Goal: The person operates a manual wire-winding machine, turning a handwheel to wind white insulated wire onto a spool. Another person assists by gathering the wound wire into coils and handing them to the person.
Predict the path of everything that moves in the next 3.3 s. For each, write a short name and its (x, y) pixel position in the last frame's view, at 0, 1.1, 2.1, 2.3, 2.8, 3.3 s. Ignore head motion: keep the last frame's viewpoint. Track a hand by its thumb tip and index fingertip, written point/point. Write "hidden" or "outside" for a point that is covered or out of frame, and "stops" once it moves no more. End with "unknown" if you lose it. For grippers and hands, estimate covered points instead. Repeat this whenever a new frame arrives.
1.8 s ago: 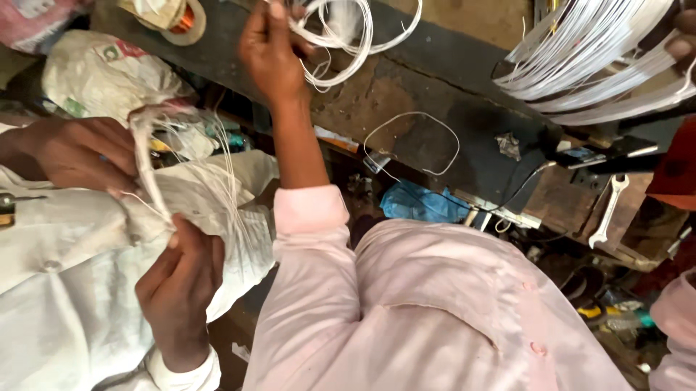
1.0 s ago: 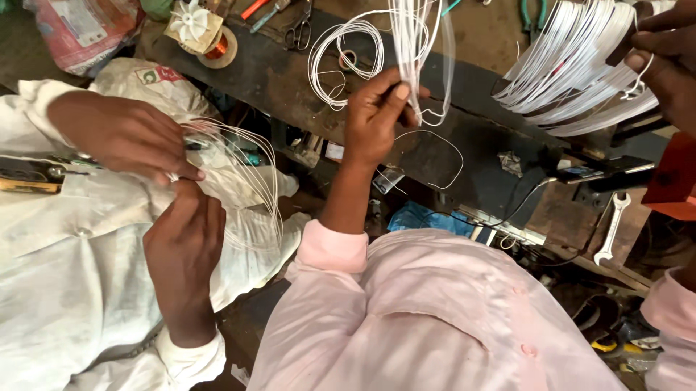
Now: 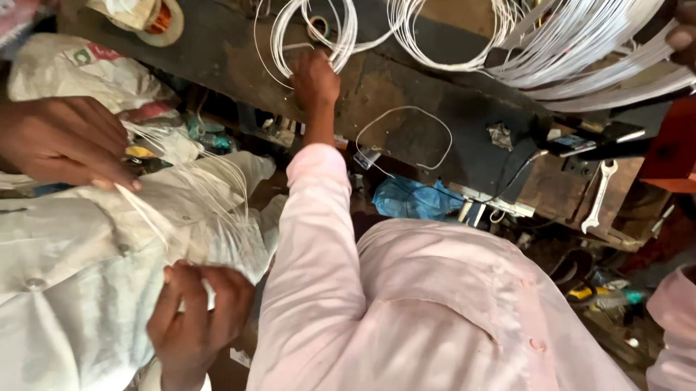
white wire coil: (312, 36) (437, 41) (453, 68) (470, 78) (456, 76) (468, 88)
left hand: (328, 57)/(324, 46) (364, 73)/(372, 56) (370, 94)/(384, 78) (372, 95)/(389, 82) (372, 106)/(387, 82) (345, 99)/(363, 88)
right hand: (662, 30)/(662, 9) (645, 19)/(649, 1) (638, 15)/(643, 4) (644, 20)/(655, 5) (637, 17)/outside (643, 15)/(632, 3)

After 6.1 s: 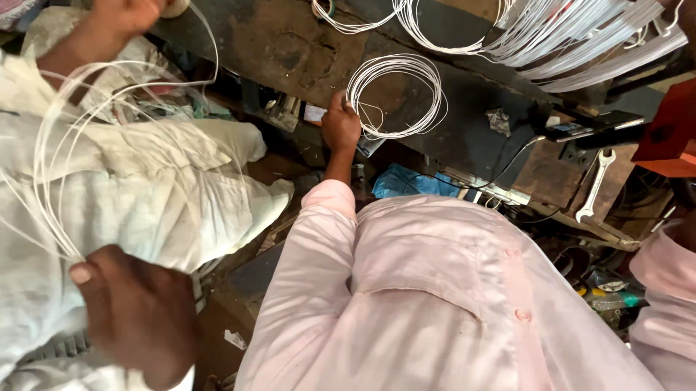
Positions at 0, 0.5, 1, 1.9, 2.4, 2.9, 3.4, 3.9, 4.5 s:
white wire coil: (448, 16) (448, 16) (448, 16) (448, 16) (448, 16) (448, 16) (446, 1) outside outside
thin white wire loop: (357, 11) (357, 11) (357, 11) outside (356, 6) (347, 15) stops
left hand: (349, 93)/(345, 81) (347, 94)/(347, 89) (352, 94)/(351, 91) outside outside (360, 89)/(348, 85) (439, 49)/(440, 42) outside outside

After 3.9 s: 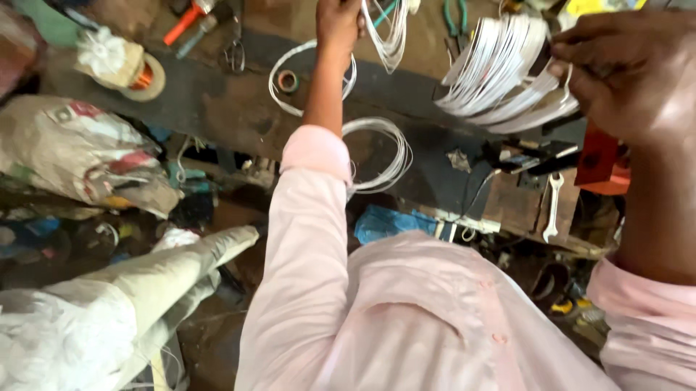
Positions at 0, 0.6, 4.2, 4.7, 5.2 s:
white wire coil: (386, 27) (378, 21) (310, 28) stops
left hand: outside outside (335, 236)/(307, 225) (273, 274)/(257, 269) (222, 389)/(184, 340)

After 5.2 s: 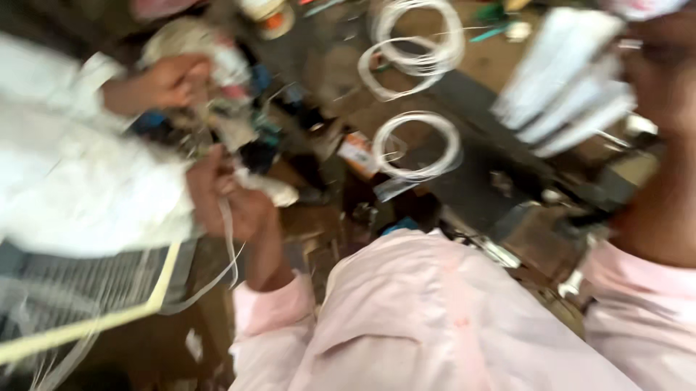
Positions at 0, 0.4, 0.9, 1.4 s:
long white wire strand: (228, 250) (324, 169) (415, 92) (411, 81)
left hand: (228, 181)/(221, 147) (470, 63)/(458, 69) (582, 62)/(556, 73) (590, 39)/(598, 16)

